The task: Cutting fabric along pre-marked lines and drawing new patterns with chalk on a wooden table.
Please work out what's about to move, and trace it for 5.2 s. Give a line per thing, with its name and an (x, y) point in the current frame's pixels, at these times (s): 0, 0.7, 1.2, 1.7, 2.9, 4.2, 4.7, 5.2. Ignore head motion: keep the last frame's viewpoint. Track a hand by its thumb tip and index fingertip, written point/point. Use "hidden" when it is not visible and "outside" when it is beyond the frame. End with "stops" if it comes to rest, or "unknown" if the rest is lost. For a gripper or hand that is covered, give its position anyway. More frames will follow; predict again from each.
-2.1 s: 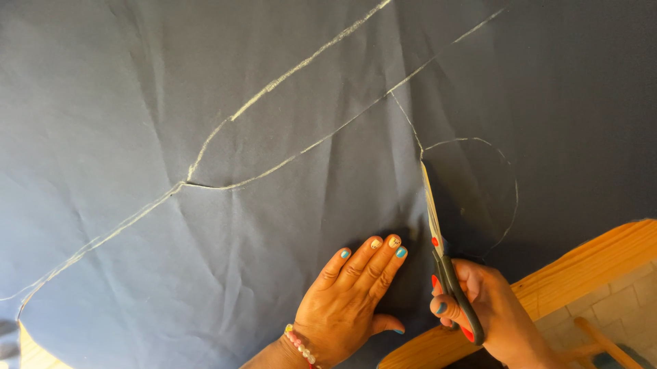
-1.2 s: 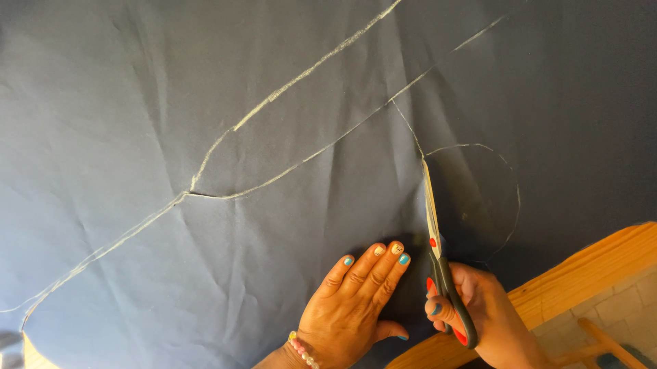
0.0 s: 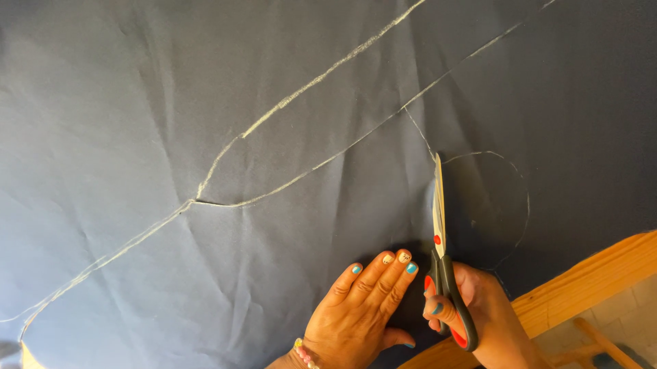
black and red scissors: (440, 251) (439, 247) (440, 247) (483, 231) (480, 207) (477, 188) (476, 180) (475, 177)
left hand: (415, 340)/(413, 267) (412, 339)/(413, 266) (412, 340)/(414, 267) (423, 356)/(427, 271) (457, 339)/(474, 266) stops
right hand: (427, 298)/(428, 299) (424, 298)/(425, 297) (424, 298)/(427, 297) (490, 289)/(496, 279) (487, 259)/(489, 254) (486, 244)/(488, 235) (484, 239)/(491, 233) (482, 233)/(489, 229)

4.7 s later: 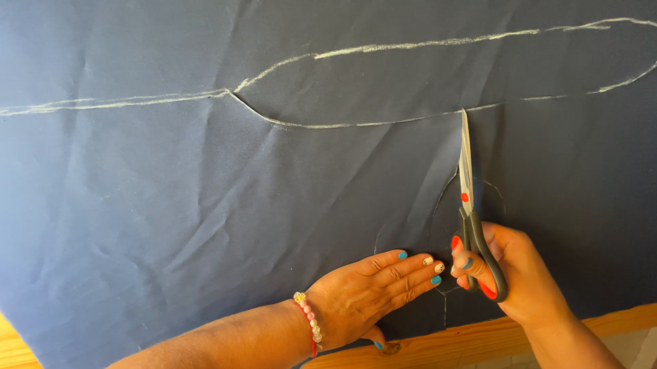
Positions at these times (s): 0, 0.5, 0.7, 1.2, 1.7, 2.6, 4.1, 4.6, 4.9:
black and red scissors: (468, 207) (468, 205) (469, 205) (467, 204) (476, 263) (527, 316) (511, 356) (523, 344) (530, 337)
large blue fabric with rounded corner: (221, 210) (221, 210) (221, 210) (221, 210) (221, 210) (221, 231) (168, 222) (177, 243) (172, 226)
left hand: (387, 346)/(436, 281) (386, 346)/(436, 281) (386, 346)/(436, 280) (387, 347)/(436, 280) (386, 346)/(440, 285) (402, 294)/(400, 287) (305, 361)/(272, 325) (381, 326)/(355, 264) (324, 291)/(289, 279)
right hand: (456, 258)/(459, 258) (455, 254)/(458, 254) (454, 253)/(458, 252) (455, 254)/(457, 255) (473, 317)/(471, 310) (497, 350)/(490, 341) outside unknown

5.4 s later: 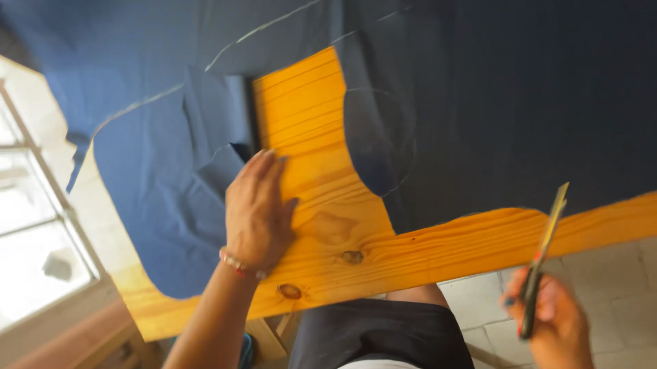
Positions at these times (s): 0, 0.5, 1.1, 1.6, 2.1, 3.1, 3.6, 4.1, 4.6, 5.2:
black and red scissors: (538, 261) (593, 163) (608, 158) (616, 188) (410, 335) (371, 335) (368, 313) (378, 300) stops
large blue fabric with rounded corner: (172, 179) (191, 156) stops
navy fabric panel with chalked oval: (503, 103) (503, 103) (546, 113) (548, 120) (472, 195) (421, 193) (416, 191) stops
left hand: (295, 196)/(284, 161) (354, 203)/(392, 133) (365, 174)/(369, 175) (369, 199)/(374, 196) (378, 266)/(381, 267) (370, 261)/(367, 272) (394, 263)/(375, 292) stops
right hand: (507, 302)/(517, 286) (539, 188)/(619, 188) (571, 196)/(628, 189) (569, 211)/(629, 215) (402, 338)/(386, 343) (342, 361)/(339, 352) (338, 334)/(341, 326) (349, 316)/(350, 313) (350, 311)/(348, 316) (348, 311)/(349, 321)

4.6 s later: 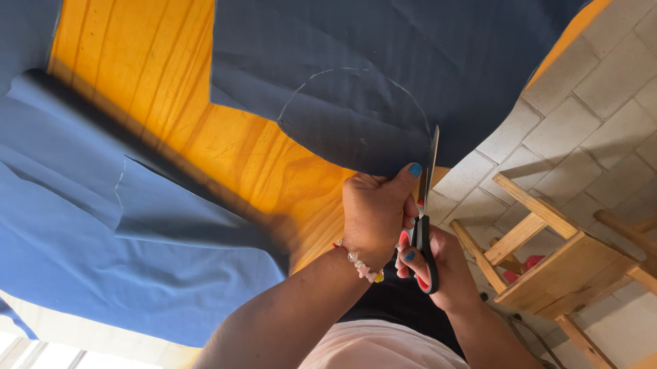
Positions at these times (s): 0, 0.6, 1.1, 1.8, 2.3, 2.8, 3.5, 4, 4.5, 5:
black and red scissors: (422, 210) (422, 209) (431, 199) (439, 196) (440, 193) (441, 181) (445, 174) (458, 167) (468, 155) (450, 152)
navy fabric panel with chalked oval: (375, 51) (377, 49) (380, 49) (384, 52) (387, 51) (388, 44) (392, 37) (399, 38) (413, 19) outside
left hand: (416, 166)/(416, 216) (413, 166)/(413, 212) (411, 168)/(408, 219) (409, 170)/(408, 220) (403, 172)/(407, 203) (403, 175)/(405, 199) (403, 175)/(405, 195) (401, 175)/(405, 187) (400, 173)/(402, 179) (400, 174)/(398, 178)
right hand: (400, 248)/(402, 251) (399, 247)/(407, 254) (414, 242)/(415, 236) (420, 238)/(425, 234) (417, 234)/(427, 239) (420, 227)/(431, 230) (429, 218)/(439, 220) (446, 215)/(458, 218) (463, 202)/(479, 200) (449, 200)/(463, 199)

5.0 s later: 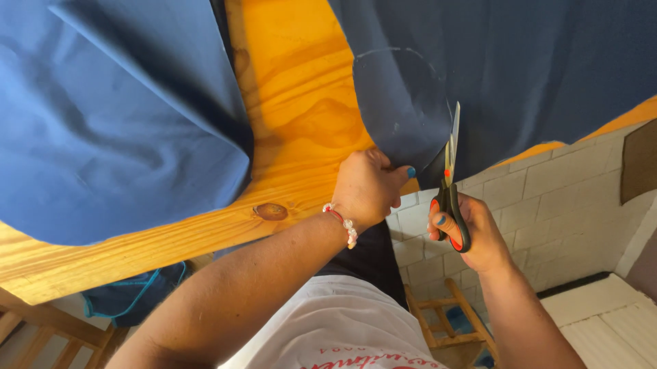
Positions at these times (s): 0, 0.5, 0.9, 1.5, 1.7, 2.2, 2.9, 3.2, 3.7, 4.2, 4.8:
black and red scissors: (449, 179) (450, 175) (452, 174) (458, 169) (460, 161) (461, 155) (466, 146) (465, 140) (466, 135) (463, 130) (474, 105)
navy fabric panel with chalked oval: (503, 62) (501, 53) (501, 50) (506, 39) (508, 36) (512, 25) (522, 16) (526, 15) (528, 14) (534, 1) outside
right hand: (429, 212)/(431, 217) (430, 208)/(435, 215) (433, 210)/(441, 215) (444, 209)/(454, 212) (444, 201)/(454, 206) (447, 195)/(460, 202) (454, 188)/(462, 192) (454, 182)/(465, 185) (457, 177)/(470, 183) (452, 172)/(463, 176) (471, 151)/(482, 151)

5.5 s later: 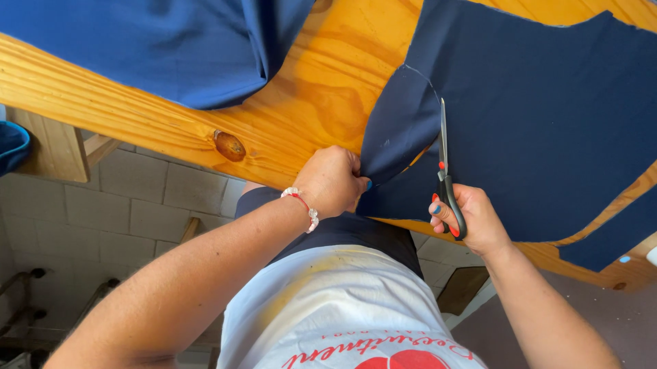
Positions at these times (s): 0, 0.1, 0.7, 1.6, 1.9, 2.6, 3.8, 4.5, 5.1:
black and red scissors: (443, 171) (444, 171) (451, 160) (454, 148) (456, 145) (464, 129) (470, 112) (468, 103) (468, 99)
navy fabric panel with chalked oval: (524, 125) (523, 125) (519, 133) (506, 140) (503, 140) (491, 145) (485, 145) (483, 145) (477, 149)
left hand: (363, 180)/(355, 191) (363, 179)/(355, 191) (362, 184)/(355, 190) (360, 189)/(356, 189) (360, 190)/(356, 189) (348, 192)/(338, 199) (353, 192)/(336, 197) stops
right hand: (426, 203)/(434, 209) (426, 203)/(435, 210) (434, 194)/(444, 202) (441, 187)/(454, 190) (443, 182)/(457, 190) (465, 174)/(476, 169) (478, 159)/(493, 149) (479, 149)/(494, 139) (480, 147)/(505, 135)

